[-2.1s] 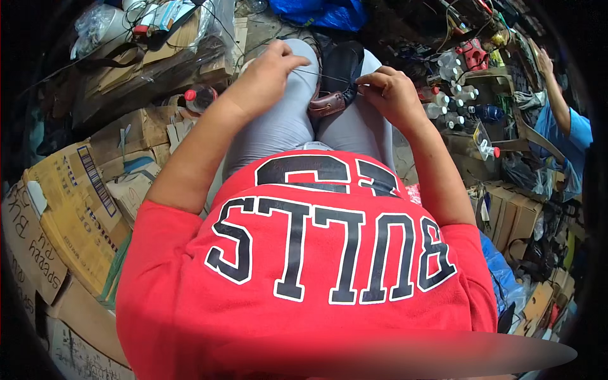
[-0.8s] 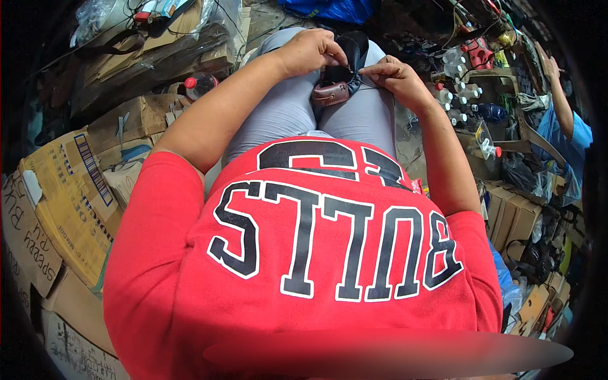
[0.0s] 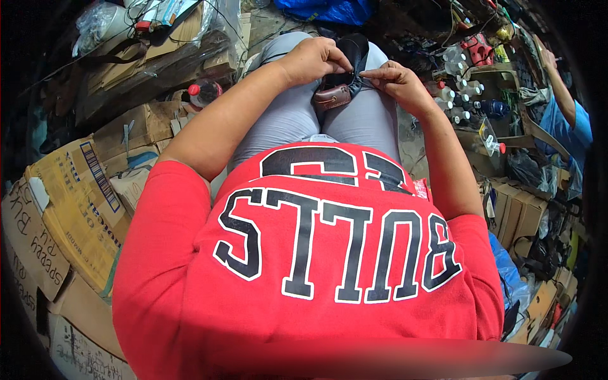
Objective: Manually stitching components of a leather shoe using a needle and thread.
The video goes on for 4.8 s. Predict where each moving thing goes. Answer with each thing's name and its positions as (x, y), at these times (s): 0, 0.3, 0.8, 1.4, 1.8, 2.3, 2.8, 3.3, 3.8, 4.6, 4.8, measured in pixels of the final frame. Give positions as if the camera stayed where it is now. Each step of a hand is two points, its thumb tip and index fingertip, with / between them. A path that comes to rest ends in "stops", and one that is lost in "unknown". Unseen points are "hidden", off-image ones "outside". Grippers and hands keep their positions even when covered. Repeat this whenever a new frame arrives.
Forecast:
long black thread: (373, 88) (271, 61) (275, 55) (368, 86) (375, 70) (365, 78) (387, 98) (376, 83) (377, 90) (372, 80) (372, 83)
left hand: (340, 73)/(350, 69) (332, 76)/(340, 67) (350, 76)/(347, 68) (337, 69)/(335, 65) (336, 66)/(337, 63) (289, 62)/(291, 59) (364, 54)/(375, 78) (349, 88)/(349, 77) (383, 61)/(378, 56) unknown
right hand: (374, 85)/(362, 73) (369, 88)/(363, 71) (358, 77)/(359, 73) (384, 95)/(387, 96) (402, 64)/(403, 60) (388, 85)/(386, 83) (411, 26)/(377, 29) (448, 40)/(406, 32) (411, 36)/(385, 26) (485, 168)/(488, 163) (419, 112)/(424, 95)

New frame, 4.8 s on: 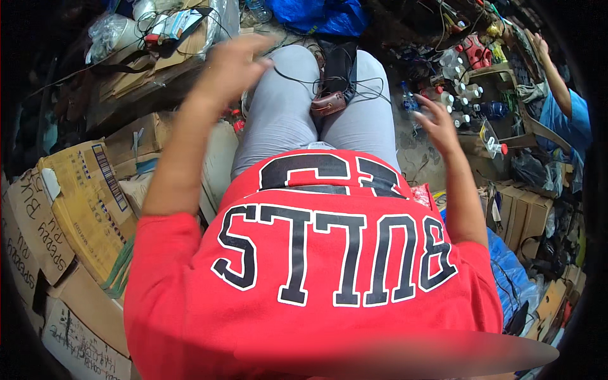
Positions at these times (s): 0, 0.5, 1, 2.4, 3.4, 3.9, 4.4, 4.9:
black leather shoe upper with brown strap: (336, 80) (320, 79) (327, 80) (336, 84) (331, 76) (331, 76) (335, 72) (340, 77)
long black thread: (367, 89) (360, 81) (362, 82) (294, 82) (369, 71) (372, 80) (372, 81) (274, 72)
left hand: (268, 61)/(271, 39) (242, 72)/(242, 81) (201, 81)/(200, 90) (339, 82)/(349, 76) (278, 40)/(282, 53) (261, 23)/(264, 41) (330, 109)/(323, 87) (329, 108)/(329, 92)
right hand: (414, 115)/(418, 97) (420, 105)/(423, 102) (411, 94)/(416, 92) (364, 87)/(357, 80) (402, 59)/(393, 63) (423, 87)/(413, 95) (351, 59)/(356, 45) (356, 63)/(369, 61)

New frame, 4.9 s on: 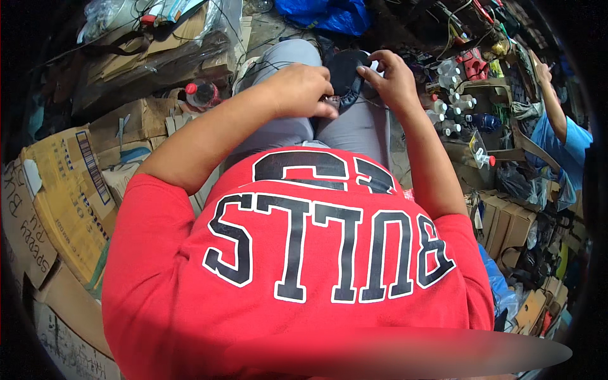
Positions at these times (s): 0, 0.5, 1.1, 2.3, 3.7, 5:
long black thread: (274, 65) (366, 98) (364, 101) (365, 99) (310, 60) (268, 61)
left hand: (329, 108)/(331, 92) (364, 83)/(363, 64) (350, 79)/(360, 77) (348, 80)/(362, 79) (264, 41)/(266, 37) (329, 83)/(338, 80)
right hand: (362, 67)/(375, 66) (375, 108)/(385, 117) (375, 102)/(369, 92) (374, 102)/(367, 91) (369, 102)/(359, 91) (376, 99)/(358, 88)

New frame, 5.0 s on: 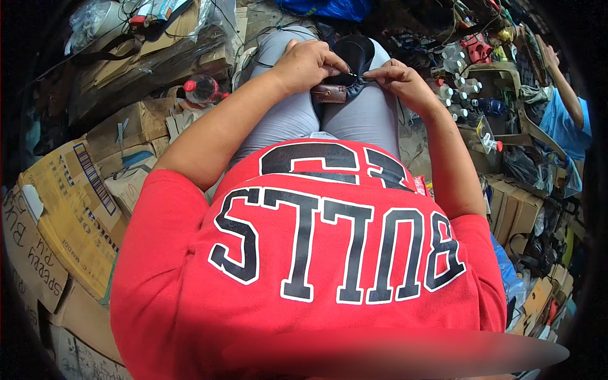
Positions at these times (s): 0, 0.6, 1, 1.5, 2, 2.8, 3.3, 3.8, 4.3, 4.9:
long black thread: (269, 52) (268, 59) (267, 60) (374, 87) (376, 73) (378, 76) (374, 80) (366, 80) stops
left hand: (334, 71)/(343, 69) (342, 79)/(345, 70) (349, 78)/(346, 70) (336, 71)/(335, 68) (337, 70)/(339, 66) (260, 35)/(258, 38) (142, 20)/(144, 9) (290, 56)/(304, 39) (191, 55)/(191, 60) (350, 71)/(354, 53)
right hand: (383, 87)/(365, 75) (373, 85)/(365, 74) (363, 81)/(368, 78) (389, 105)/(393, 106) (401, 60)/(403, 57) (434, 63)/(429, 63) (457, 124)/(459, 114) (411, 107)/(414, 88) (428, 105)/(432, 103) (380, 72)/(375, 64)

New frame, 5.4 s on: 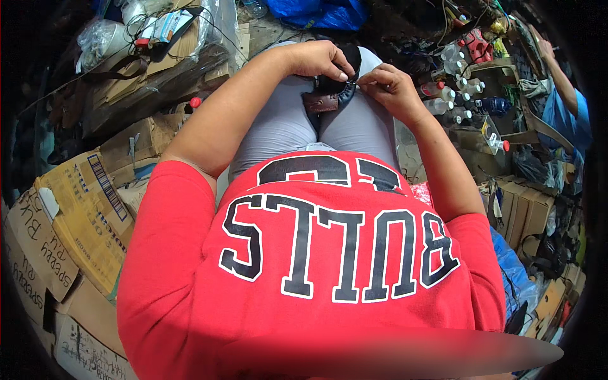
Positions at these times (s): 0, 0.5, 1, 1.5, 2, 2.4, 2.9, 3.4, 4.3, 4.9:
long black thread: (302, 78) (301, 86) (306, 78) (373, 81) (375, 85) (375, 91) (269, 71) (368, 98) stops
metal sewing needle: (354, 82) hidden hidden hidden hidden hidden hidden (374, 91) (361, 89) (362, 89)
left hand: (344, 82)/(350, 76) (338, 84)/(351, 74) (289, 82)/(289, 70) (248, 19)/(250, 40) (267, 55)/(265, 51) (334, 112)/(335, 93) (357, 78)/(358, 58) (356, 79)/(359, 61) (348, 79)/(359, 76) (355, 81)/(360, 78)
right hand: (367, 89)/(361, 81) (364, 85)/(356, 85) (364, 100)/(369, 91) (423, 64)/(419, 82) (416, 99)/(416, 78) (356, 73)/(373, 65) (357, 87)/(367, 91) (387, 103)/(384, 100) (375, 98)/(366, 88) (375, 96)/(366, 88)

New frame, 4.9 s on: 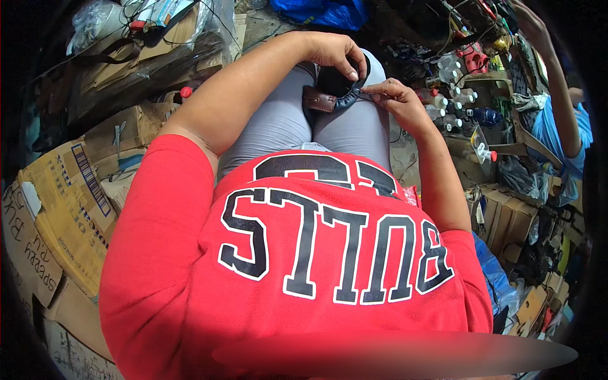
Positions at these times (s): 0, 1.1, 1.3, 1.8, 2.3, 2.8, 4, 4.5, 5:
long black thread: (364, 99) (263, 64) (263, 63) (264, 63) (264, 61) (267, 58) (276, 49) (377, 97) (369, 99)
left hand: (354, 83)/(359, 80) (328, 88)/(335, 84) (327, 81)/(338, 79) (329, 84)/(338, 82) (331, 87)/(342, 80) (340, 89)/(336, 84) (331, 83)/(329, 80) (324, 41)/(323, 48) (99, 20)/(95, 15)
right hand: (373, 99)/(364, 91) (374, 107)/(360, 92) (377, 100)/(361, 90) (375, 98)/(359, 89) (367, 100)/(360, 87) (355, 91)/(362, 89) (365, 94)/(366, 92) (405, 48)/(390, 49) (459, 147)/(461, 139)

